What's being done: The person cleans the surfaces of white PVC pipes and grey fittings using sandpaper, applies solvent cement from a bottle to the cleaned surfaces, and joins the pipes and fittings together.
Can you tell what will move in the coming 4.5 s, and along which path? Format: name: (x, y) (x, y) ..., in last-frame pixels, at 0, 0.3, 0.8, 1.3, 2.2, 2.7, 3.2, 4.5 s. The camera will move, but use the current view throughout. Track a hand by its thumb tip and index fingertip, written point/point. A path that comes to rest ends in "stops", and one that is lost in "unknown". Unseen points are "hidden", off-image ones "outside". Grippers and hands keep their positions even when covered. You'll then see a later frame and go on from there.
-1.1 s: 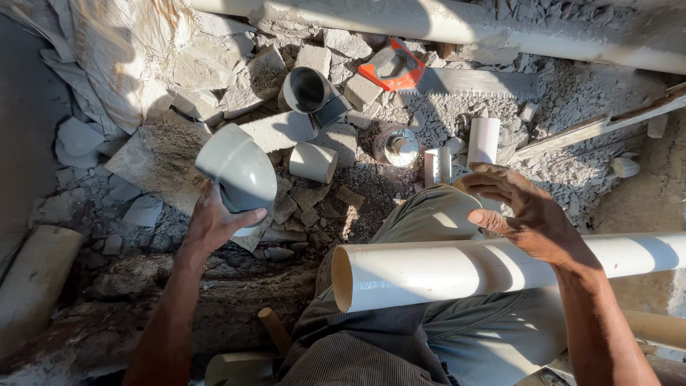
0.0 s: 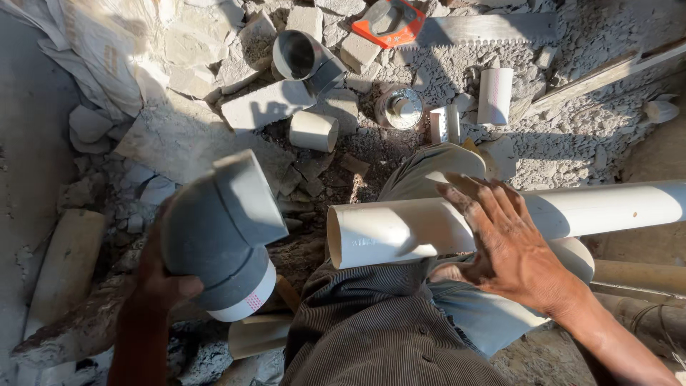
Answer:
grey PVC elbow fitting with white pipe stub: (218, 236) (273, 257) (284, 263) (286, 258) (279, 260) (280, 277) (286, 269) (297, 256)
long white PVC pipe: (504, 220) (494, 221) (487, 220) (483, 223) (477, 224) (470, 226) (468, 226) (475, 236)
left hand: (211, 269)/(201, 183) (255, 283)/(265, 219) (264, 290)/(275, 225) (268, 283)/(274, 215) (260, 286)/(269, 218) (264, 304)/(266, 238) (267, 296)/(267, 229) (293, 291)/(280, 219)
right hand: (427, 282)/(439, 179) (434, 267)/(435, 203) (432, 264)/(426, 205) (439, 267)/(427, 205) (441, 259)/(423, 208) (437, 271)/(420, 207) (435, 268)/(421, 208) (471, 238)/(442, 224)

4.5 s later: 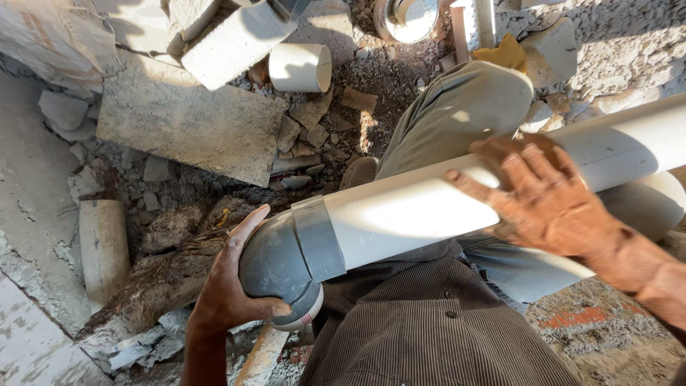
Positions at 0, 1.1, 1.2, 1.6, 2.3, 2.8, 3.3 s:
grey PVC elbow fitting with white pipe stub: (285, 255) (291, 259) (291, 258) (292, 266) (295, 262) (221, 284) outside
long white PVC pipe: (507, 182) (500, 183) (500, 182) (501, 186) (502, 183) (492, 204) (603, 188)
left hand: (284, 302)/(260, 211) (289, 294)/(282, 212) (288, 296)/(283, 212) (286, 304)/(290, 218) (291, 296)/(288, 217) (160, 324)/(219, 226) outside/(182, 374)
right hand: (500, 189)/(460, 182) (523, 185)/(488, 154) (523, 183)/(490, 152) (520, 200)/(487, 155) (509, 174)/(486, 150) (522, 243)/(473, 176) (630, 197)/(547, 151)

